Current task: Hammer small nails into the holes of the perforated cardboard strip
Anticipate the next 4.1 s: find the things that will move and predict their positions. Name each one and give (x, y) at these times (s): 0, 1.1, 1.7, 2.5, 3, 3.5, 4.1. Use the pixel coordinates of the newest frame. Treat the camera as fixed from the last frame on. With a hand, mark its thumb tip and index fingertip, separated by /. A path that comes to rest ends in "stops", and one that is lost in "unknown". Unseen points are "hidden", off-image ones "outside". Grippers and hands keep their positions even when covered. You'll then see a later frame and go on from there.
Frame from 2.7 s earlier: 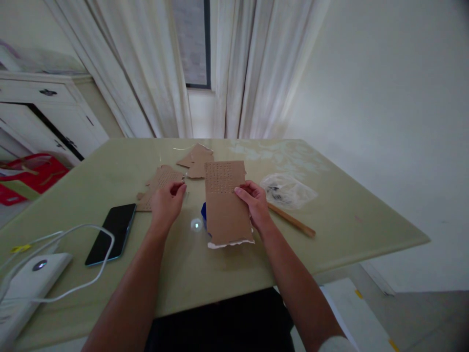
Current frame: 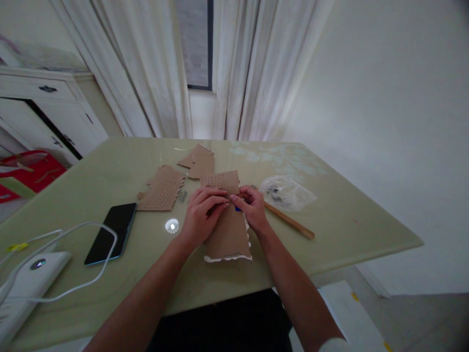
perforated cardboard strip with torn white edge: (226, 217) (227, 220) (226, 221) (236, 208) (232, 209) (241, 199) (236, 212)
left hand: (226, 202)/(228, 202) (220, 203)/(226, 205) (221, 204)/(228, 203) (197, 182)/(199, 190) (199, 186)/(204, 194) (204, 189)/(211, 196) (203, 189)/(208, 199)
right hand: (228, 198)/(234, 197) (229, 197)/(236, 197) (230, 197)/(237, 198) (243, 187)/(247, 193) (239, 189)/(243, 195) (249, 185)/(242, 189) (240, 191)/(244, 193)

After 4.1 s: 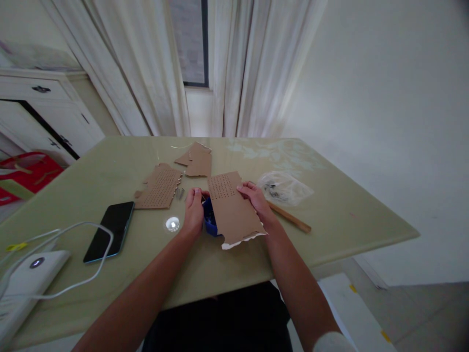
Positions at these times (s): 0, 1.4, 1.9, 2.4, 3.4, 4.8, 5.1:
hammer with wooden handle: (283, 213) (283, 213) (283, 213) (283, 213) (280, 208) (242, 181) (238, 187)
left hand: (200, 186)/(205, 196) (208, 188)/(211, 191) (209, 189)/(212, 192) (209, 189)/(213, 192) (211, 191)/(212, 194) (212, 193)/(216, 196) (212, 193)/(217, 197)
right hand: (237, 187)/(241, 189) (235, 188)/(239, 191) (235, 188)/(238, 191) (235, 188)/(239, 191) (255, 178)/(258, 184) (239, 177)/(242, 187) (233, 180)/(235, 189)

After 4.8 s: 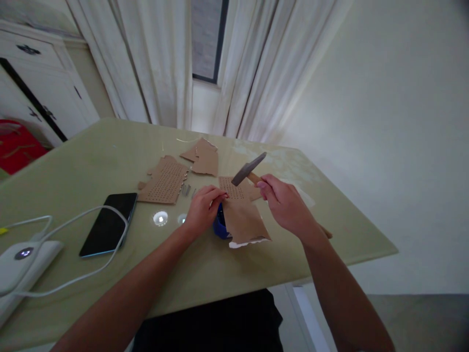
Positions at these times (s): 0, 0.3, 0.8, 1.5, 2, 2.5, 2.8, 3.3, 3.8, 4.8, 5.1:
hammer with wooden handle: (270, 189) (265, 194) (266, 193) (264, 196) (266, 193) (267, 197) (266, 192) (262, 196) (259, 205) (272, 187) (270, 187)
left hand: (224, 194)/(227, 198) (224, 195)/(227, 198) (224, 194)/(228, 198) (224, 195)/(228, 200) (223, 195)/(227, 193) (231, 208)/(227, 187) (230, 208)/(227, 187) (230, 208)/(228, 189) (232, 209)/(228, 189) (194, 191)/(191, 193) (192, 191)/(190, 194)
right hand: (259, 182)/(259, 192) (252, 185)/(251, 193) (251, 186)/(250, 192) (248, 188)/(248, 193) (253, 185)/(252, 191) (255, 189)/(254, 196) (254, 184)/(253, 192) (246, 188)/(245, 192) (242, 193)/(241, 196) (268, 180)/(263, 184) (266, 180)/(260, 184)

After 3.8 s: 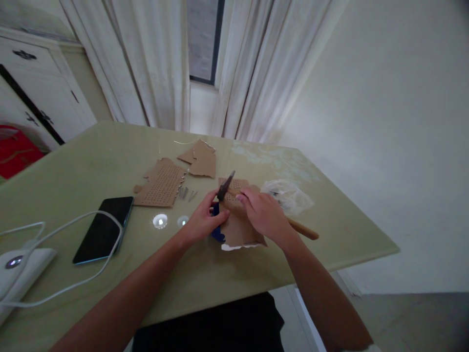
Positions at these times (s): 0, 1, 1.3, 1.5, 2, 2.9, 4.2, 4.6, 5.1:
hammer with wooden handle: (256, 206) (269, 188) (267, 188) (267, 188) (265, 188) (263, 190) (260, 192) (259, 193) (267, 190)
small metal nail: hidden hidden (193, 193) (193, 194) (194, 186) (221, 188) (225, 194) stops
left hand: (230, 211)/(225, 191) (192, 193)/(188, 195) (190, 193)/(187, 196) (189, 195)/(186, 198) (195, 188)/(193, 187) (220, 189)/(216, 187) (222, 193)/(223, 193) stops
right hand: (240, 195)/(239, 197) (265, 180)/(260, 184) (264, 181)/(258, 185) (264, 180)/(258, 185) (264, 181)/(256, 184) (261, 183)/(254, 186) (258, 184)/(252, 187) (256, 184)/(251, 187) (253, 181)/(251, 188)

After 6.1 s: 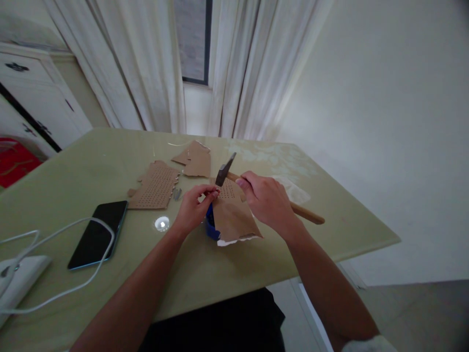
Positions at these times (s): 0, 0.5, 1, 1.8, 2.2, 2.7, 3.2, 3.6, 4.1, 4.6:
hammer with wooden handle: (259, 190) (260, 190) (258, 191) (258, 193) (258, 194) (253, 205) (255, 194) (256, 187) stops
left hand: (216, 192)/(218, 191) (216, 193)/(218, 191) (216, 193)/(218, 193) (217, 197)/(216, 187) (222, 207)/(217, 189) (224, 206)/(220, 193) (222, 207)/(218, 190) (196, 186)/(191, 185) (187, 195)/(186, 199) (204, 185)/(201, 178)
right hand: (240, 179)/(241, 186) (240, 178)/(241, 185) (238, 181)/(240, 188) (239, 182)/(240, 188) (238, 185)/(239, 190) (235, 191)/(236, 197) (238, 183)/(238, 189) (249, 178)/(245, 183) stops

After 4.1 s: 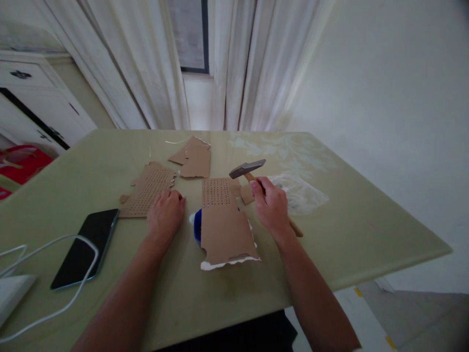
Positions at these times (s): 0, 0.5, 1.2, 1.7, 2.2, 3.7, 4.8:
hammer with wooden handle: (262, 193) (261, 193) (258, 194) (257, 194) (257, 194) (256, 196) (257, 205)
small metal nail: hidden (196, 187) (212, 200) stops
left hand: (183, 199)/(183, 202) (197, 190)/(194, 181) (209, 198)/(211, 197) (210, 199)/(211, 197) (209, 198)/(211, 196) (212, 199)/(214, 198) (214, 200)/(216, 201)
right hand: (254, 181)/(250, 185) (252, 181)/(248, 186) (249, 183)/(246, 189) (248, 184)/(245, 189) (247, 184)/(244, 189) (242, 184)/(241, 191) (230, 189)/(234, 197)

